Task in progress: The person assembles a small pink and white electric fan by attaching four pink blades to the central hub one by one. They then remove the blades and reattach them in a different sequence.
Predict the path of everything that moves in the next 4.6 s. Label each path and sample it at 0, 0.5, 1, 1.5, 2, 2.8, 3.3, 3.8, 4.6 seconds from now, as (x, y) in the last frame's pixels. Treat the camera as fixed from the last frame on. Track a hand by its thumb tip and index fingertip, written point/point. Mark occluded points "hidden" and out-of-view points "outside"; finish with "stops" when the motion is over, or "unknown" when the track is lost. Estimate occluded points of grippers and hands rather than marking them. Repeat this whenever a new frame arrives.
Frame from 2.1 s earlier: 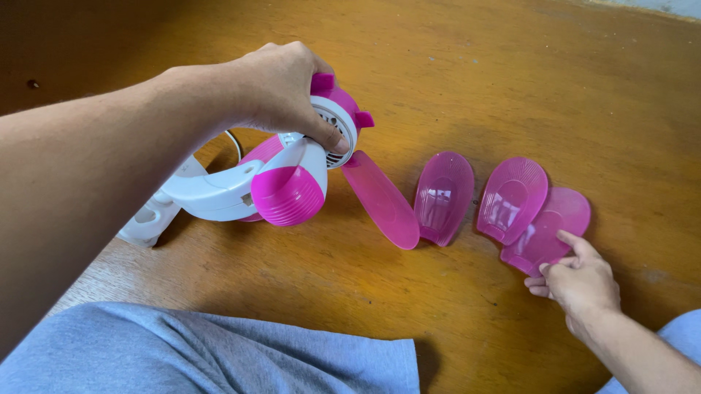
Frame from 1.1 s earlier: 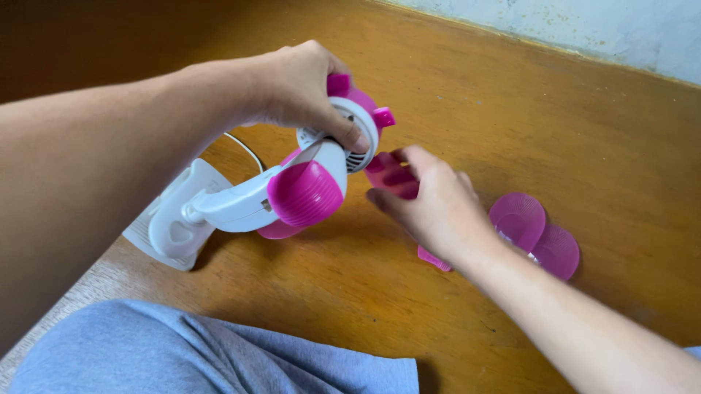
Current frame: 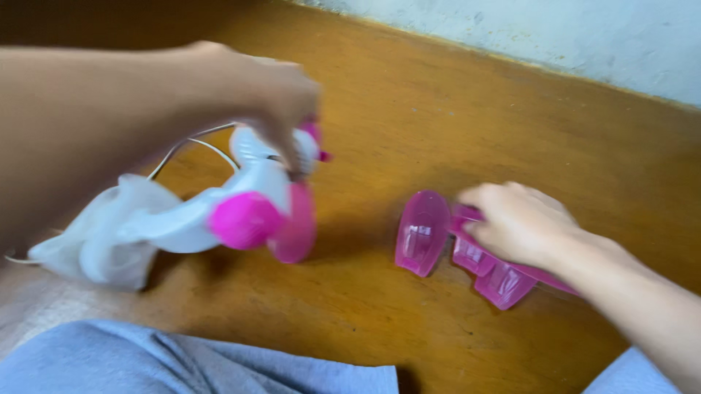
pink and white clip fan body: (252, 199) (250, 209) (256, 210) (261, 215) (264, 216) (251, 208) (273, 217) (288, 241) (308, 271)
translucent pink fan blade: (482, 232) (459, 211) (404, 169) (370, 213) (369, 229) (392, 246) stops
translucent pink fan blade: (295, 223) (309, 225) (316, 225) (317, 228) (322, 227) (330, 218) (369, 196) (384, 176) (390, 204)
left hand: (291, 190)/(297, 151) (286, 190)/(275, 150) (293, 192)/(279, 152) (294, 193)/(273, 156) (297, 194)/(279, 154) (295, 183)/(279, 140) (321, 186)/(313, 134) (318, 213)/(330, 182) (341, 237)/(337, 200)
right hand: (469, 228)/(451, 206) (453, 190)/(452, 178) (431, 174)/(423, 163) (389, 244)/(380, 221) (383, 281)/(378, 255) (371, 205)/(367, 197) (369, 207)/(367, 190) (407, 193)/(401, 189) (428, 226)/(417, 220)

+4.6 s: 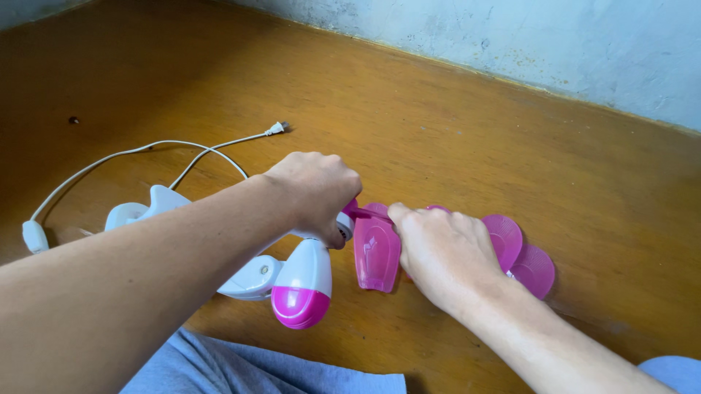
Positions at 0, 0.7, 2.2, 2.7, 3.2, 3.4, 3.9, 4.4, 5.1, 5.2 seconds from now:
pink and white clip fan body: (303, 279) (319, 285) (328, 267) (330, 268) (323, 274) (316, 269) (310, 265) (321, 278) (322, 146) (322, 146)
translucent pink fan blade: (380, 217) (387, 214) (399, 193) (404, 196) (405, 206) (403, 207) (409, 206) (395, 207) (438, 268) (438, 265)
left hand: (334, 248)/(331, 214) (352, 237)/(341, 209) (353, 223)/(342, 194) (356, 223)/(339, 192) (352, 232)/(343, 196) (351, 230)/(344, 198) (352, 226)/(339, 199) (352, 231)/(342, 207) (318, 62)/(303, 87) (283, 77)/(272, 125)
right hand: (415, 238)/(405, 231) (428, 242)/(417, 236) (434, 206)/(423, 208) (428, 206)/(420, 199) (420, 217)/(416, 208) (420, 220)/(430, 231) (418, 221)/(419, 223) (406, 219)/(420, 220) (388, 218)/(382, 224) (390, 216)/(380, 221)

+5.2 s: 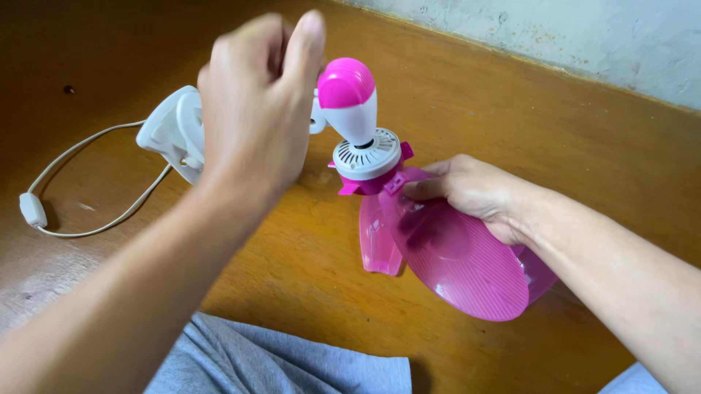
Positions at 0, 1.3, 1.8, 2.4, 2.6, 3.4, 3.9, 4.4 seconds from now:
pink and white clip fan body: (348, 107) (213, 107) (230, 90) (238, 97) (232, 94) (258, 114) (275, 127) (336, 177)
translucent pink fan blade: (453, 244) (450, 231) (389, 171) (422, 125) (441, 130) (438, 243) stops
left hand: (316, 26)/(297, 83) (260, 145)/(259, 148) (278, 119)/(288, 135) (287, 124)/(296, 142) (282, 126)/(292, 139) (304, 146)/(308, 160) (313, 157)/(317, 167) (348, 211)/(328, 216)
right hand: (407, 192)/(394, 198) (414, 154)/(408, 185) (398, 151)/(384, 140) (456, 104)/(450, 96) (471, 116)/(469, 105) (438, 294)/(440, 260) (435, 286)/(427, 253) (451, 229)/(465, 200)

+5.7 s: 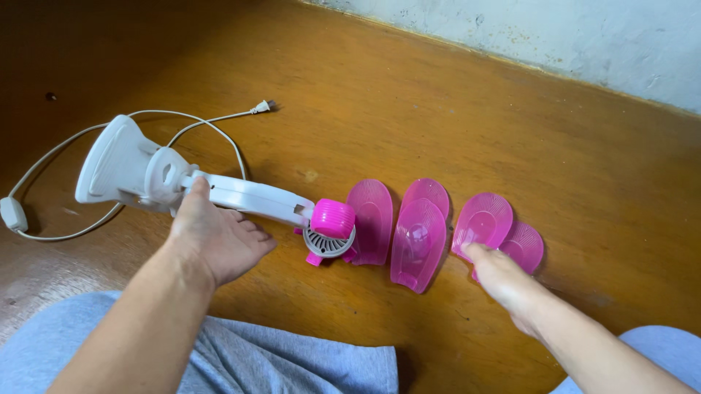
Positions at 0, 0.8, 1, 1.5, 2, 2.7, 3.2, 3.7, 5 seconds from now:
pink and white clip fan body: (322, 219) (322, 219) (322, 219) (326, 214) (321, 246) (330, 228) (319, 184) (334, 211) (366, 291)
translucent pink fan blade: (417, 244) (417, 244) (417, 244) (417, 244) (419, 244) (457, 193) (529, 179) (513, 157) (448, 145)
left hand: (199, 173)/(252, 217) (218, 186)/(258, 221) (289, 181)/(254, 155) (302, 235)/(296, 200) (326, 255)/(301, 250) (360, 208)/(337, 232) (362, 148)/(342, 183) (373, 196)/(336, 223) (386, 255)/(356, 251)
right hand: (465, 244)/(470, 250) (522, 230)/(473, 246) (503, 223)/(469, 240) (450, 250)/(452, 257) (427, 263)/(441, 270) (458, 213)/(451, 209) (511, 197)/(492, 191) (495, 181)/(465, 177) (437, 155)/(398, 171)

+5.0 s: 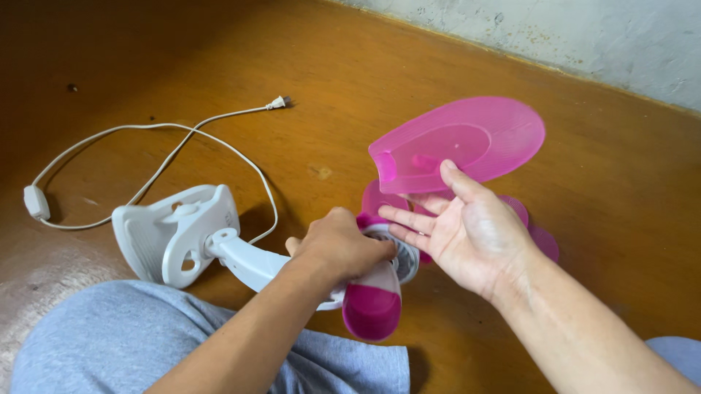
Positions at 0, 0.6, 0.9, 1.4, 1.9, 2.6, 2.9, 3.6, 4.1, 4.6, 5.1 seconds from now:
pink and white clip fan body: (370, 287) (359, 348) (356, 304) (365, 254) (354, 257) (326, 229) (314, 234) (307, 232) (305, 238) (295, 233) (282, 203)
translucent pink fan blade: (456, 146) (450, 236) (483, 203) (565, 134) (536, 119) (509, 151) (535, 135) (527, 104) (512, 108) (519, 113) (500, 126)
left hand: (390, 252)/(360, 248) (407, 319)/(349, 268) (394, 252)/(329, 213) (385, 174)/(350, 170) (377, 162)/(312, 155) (377, 139)/(363, 172) (386, 148)/(366, 180) (389, 164)/(370, 200) (389, 180)/(371, 210) (388, 173)/(377, 204) (354, 222)/(319, 193)
right hand: (445, 155)/(404, 170) (444, 241)/(424, 249) (473, 210)/(453, 210) (489, 151)/(496, 137) (501, 142)/(489, 132) (542, 125)/(514, 126) (617, 78)/(502, 87) (489, 129)/(476, 138) (477, 136)/(462, 139) (478, 150)/(459, 157) (472, 154)/(452, 156)

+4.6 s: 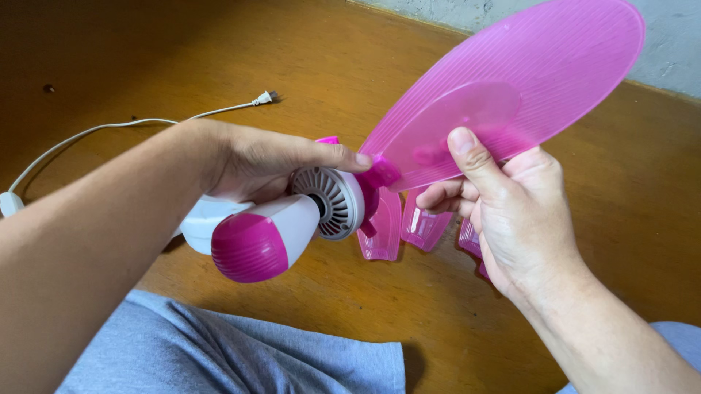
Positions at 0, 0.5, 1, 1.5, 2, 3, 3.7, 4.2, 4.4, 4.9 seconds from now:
pink and white clip fan body: (274, 230) (262, 199) (264, 157) (268, 193) (299, 165) (244, 173) (240, 172) (237, 160) (238, 158) (244, 155)
translucent pink fan blade: (504, 92) (485, 107) (397, 136) (380, 151) (401, 151) (488, 104) (478, 84) (481, 82) (487, 82) (493, 83)
left hand: (369, 163)/(363, 197) (338, 216)/(303, 187) (353, 176)/(323, 183) (284, 108)/(181, 58) (228, 126)/(286, 143) (320, 153)/(331, 140) (316, 154)/(322, 149) (317, 147)/(327, 147) (318, 145)/(330, 149) (321, 146)/(334, 151)
right hand: (462, 134)/(444, 143) (456, 139)/(437, 142) (424, 140)/(389, 149) (402, 149)/(372, 153) (410, 151)/(385, 156) (477, 115)/(441, 125) (464, 99)/(433, 113) (467, 106)/(433, 125) stops

